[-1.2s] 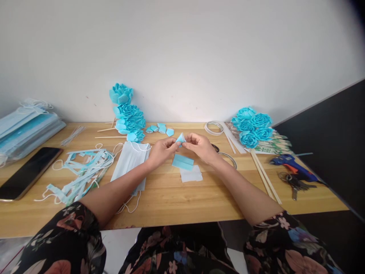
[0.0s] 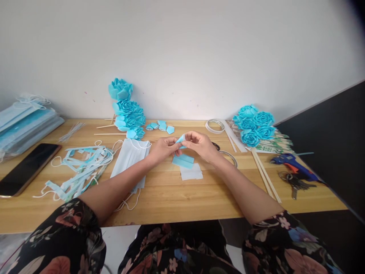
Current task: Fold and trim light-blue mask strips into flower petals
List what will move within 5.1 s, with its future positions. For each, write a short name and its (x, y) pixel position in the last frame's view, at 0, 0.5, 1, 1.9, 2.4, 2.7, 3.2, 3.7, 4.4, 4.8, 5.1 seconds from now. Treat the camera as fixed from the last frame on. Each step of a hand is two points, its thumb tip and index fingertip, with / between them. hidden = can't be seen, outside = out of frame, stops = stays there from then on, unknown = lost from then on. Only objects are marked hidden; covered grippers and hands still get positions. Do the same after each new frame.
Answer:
right hand: (182, 142)/(184, 142) (184, 141)/(183, 142) (189, 139)/(180, 141) (187, 135)/(184, 142) (186, 137)/(186, 143) (186, 138)/(186, 142) (184, 141)/(188, 145) (184, 142)/(187, 145) (185, 137)/(186, 144) (183, 141)/(185, 144) (184, 139)/(184, 141)

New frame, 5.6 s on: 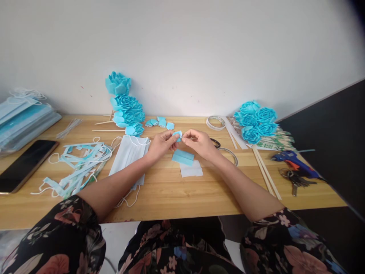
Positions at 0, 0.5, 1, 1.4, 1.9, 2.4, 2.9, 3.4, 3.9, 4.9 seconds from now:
left hand: (182, 135)/(176, 143) (182, 134)/(176, 142) (184, 138)/(178, 145) (180, 134)/(176, 142) (181, 135)/(176, 143) (180, 135)/(176, 143) (180, 135)/(176, 142) (176, 130)/(176, 143) (182, 138)/(178, 143) (173, 129)/(171, 135)

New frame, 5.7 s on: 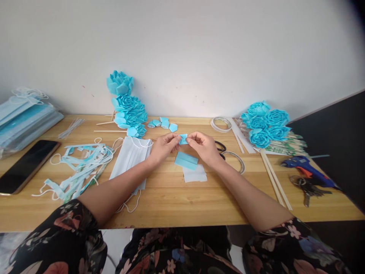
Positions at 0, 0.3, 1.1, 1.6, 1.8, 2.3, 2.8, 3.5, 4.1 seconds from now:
folded light-blue mask strip petal: (183, 139) (181, 140) (176, 135) (177, 137) (177, 137) (182, 142) stops

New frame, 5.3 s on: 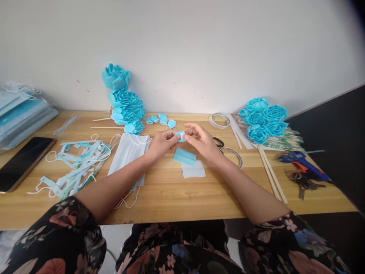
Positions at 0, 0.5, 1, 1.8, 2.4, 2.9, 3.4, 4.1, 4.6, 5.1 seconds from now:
right hand: (186, 136)/(184, 127) (184, 141)/(179, 132) (185, 137)/(181, 130) (186, 135)/(187, 140) (196, 137)/(193, 137) (192, 141)/(191, 143) (190, 138)/(189, 141) (191, 133)/(187, 134) (189, 135)/(185, 135) (187, 136)/(182, 134)

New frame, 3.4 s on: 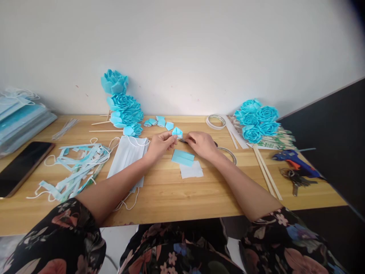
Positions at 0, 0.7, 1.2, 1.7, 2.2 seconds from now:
right hand: (188, 139)/(187, 142) (188, 135)/(184, 136) (186, 136)/(182, 137) (184, 137)/(180, 135) (186, 135)/(182, 126)

